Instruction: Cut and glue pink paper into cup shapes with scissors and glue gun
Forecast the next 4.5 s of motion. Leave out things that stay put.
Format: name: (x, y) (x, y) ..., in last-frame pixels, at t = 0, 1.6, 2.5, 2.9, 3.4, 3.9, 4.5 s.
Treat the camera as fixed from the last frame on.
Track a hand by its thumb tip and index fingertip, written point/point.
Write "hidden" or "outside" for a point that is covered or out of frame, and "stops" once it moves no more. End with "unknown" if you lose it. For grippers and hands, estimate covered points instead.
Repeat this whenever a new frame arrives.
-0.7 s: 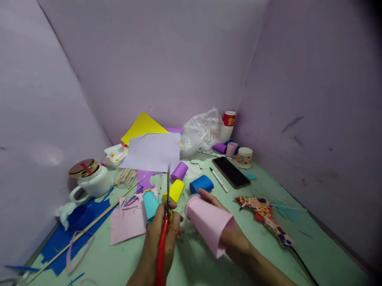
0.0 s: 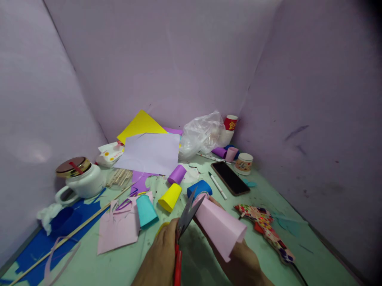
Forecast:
scissors with red and yellow handles: (178, 234) (173, 236) (172, 235) (173, 233) (175, 235) (174, 237) (161, 226)
pink paper cup shape: (220, 227) (221, 226) (213, 238) (212, 230) (215, 233) (215, 232) (204, 276)
left hand: (181, 239)/(178, 223) (169, 244)/(177, 221) (174, 244)/(174, 227) (169, 246)/(177, 227) (175, 244)/(178, 225) (166, 254)/(177, 229) (181, 233)/(170, 228)
right hand: (228, 243)/(205, 197) (222, 237)/(209, 192) (207, 255)/(204, 194) (231, 255)/(206, 193) (228, 255)/(209, 189) (230, 252)/(210, 187) outside/(191, 213)

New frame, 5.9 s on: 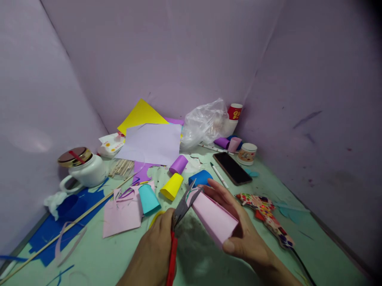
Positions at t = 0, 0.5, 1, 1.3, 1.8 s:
scissors with red and yellow handles: (175, 219) (174, 221) (173, 222) (172, 223) (163, 212)
pink paper cup shape: (215, 218) (217, 218) (218, 219) (219, 219) (204, 256)
right hand: (225, 250)/(210, 182) (222, 252)/(211, 179) (222, 256)/(213, 180) (219, 257)/(214, 180) outside/(192, 204)

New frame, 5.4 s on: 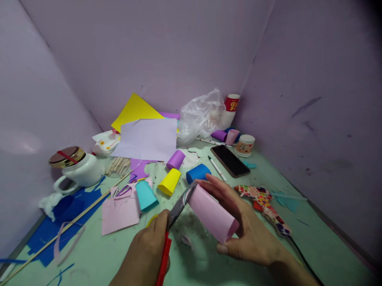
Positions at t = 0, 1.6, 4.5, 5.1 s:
scissors with red and yellow handles: (171, 218) (156, 213) (168, 220) (156, 210)
pink paper cup shape: (213, 214) (205, 215) (209, 222) (193, 243)
left hand: (164, 234)/(174, 216) (167, 214)/(167, 209) (154, 240)/(167, 215) (169, 210)/(170, 210)
right hand: (213, 254)/(207, 177) (211, 256)/(193, 185) (214, 261)/(198, 186) outside/(184, 197)

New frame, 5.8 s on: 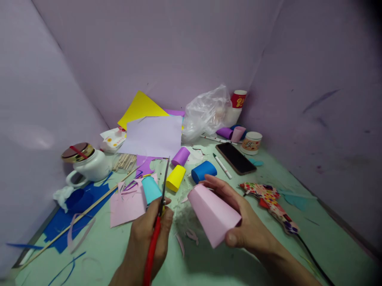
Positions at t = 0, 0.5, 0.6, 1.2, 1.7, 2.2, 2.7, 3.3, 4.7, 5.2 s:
scissors with red and yellow handles: (161, 208) (176, 213) (177, 212) (176, 213) (176, 216) (165, 203) (170, 207) (180, 214) (163, 203) (177, 212)
pink paper cup shape: (214, 214) (214, 217) (213, 220) (211, 222) (211, 221) (201, 235) (210, 223) (216, 220) (202, 236) (217, 214)
left hand: (174, 210)/(171, 204) (168, 233)/(176, 206) (167, 233)/(176, 207) (164, 234)/(176, 211) (169, 227)/(177, 211) (178, 211)/(180, 210) (184, 209)/(182, 207) (180, 230)/(183, 210) (183, 208)/(176, 202) (175, 232)/(178, 201)
right hand: (227, 246)/(203, 179) (219, 261)/(204, 179) (215, 265)/(204, 180) (208, 270)/(205, 182) (209, 268)/(206, 181) outside/(193, 193) (225, 253)/(198, 187) (235, 262)/(203, 178) outside/(191, 195) (229, 248)/(207, 176)

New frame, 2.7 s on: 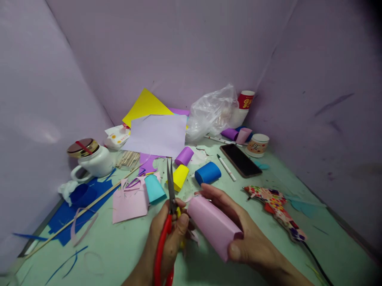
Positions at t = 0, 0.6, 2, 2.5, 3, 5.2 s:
scissors with red and yellow handles: (173, 207) (182, 214) (166, 202) (180, 212) (179, 212) hidden
pink paper cup shape: (214, 226) (221, 223) (206, 239) (222, 216) (219, 221) (217, 221)
left hand: (187, 210)/(185, 207) (182, 230)/(185, 210) (187, 208)/(179, 202) (177, 232)/(181, 201) (166, 232)/(177, 206) unknown
right hand: (231, 258)/(202, 188) (242, 268)/(207, 179) outside/(195, 196) (235, 254)/(212, 177) (221, 268)/(210, 181) (223, 255)/(205, 184)

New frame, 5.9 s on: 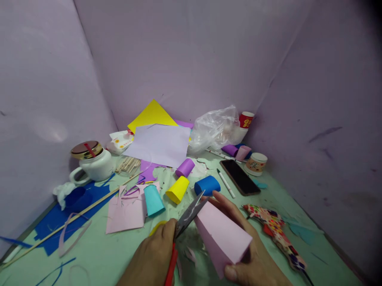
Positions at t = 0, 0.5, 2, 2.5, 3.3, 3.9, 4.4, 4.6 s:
scissors with red and yellow handles: (178, 228) (176, 228) (169, 218) (166, 218) (182, 227) (180, 227) (178, 229) (178, 230)
pink paper cup shape: (223, 237) (226, 233) (211, 272) (222, 241) (227, 236) (224, 236) stops
left hand: (164, 248)/(178, 224) (164, 250)/(177, 224) (188, 222)/(181, 223) (179, 218)/(177, 220) (174, 245)/(183, 221) (170, 240)/(178, 221) (166, 239)/(176, 221) (167, 245)/(177, 224)
right hand: (223, 272)/(213, 194) (224, 271)/(218, 190) outside/(197, 217) (241, 285)/(206, 201) (242, 270)/(213, 194) (240, 271)/(210, 200) stops

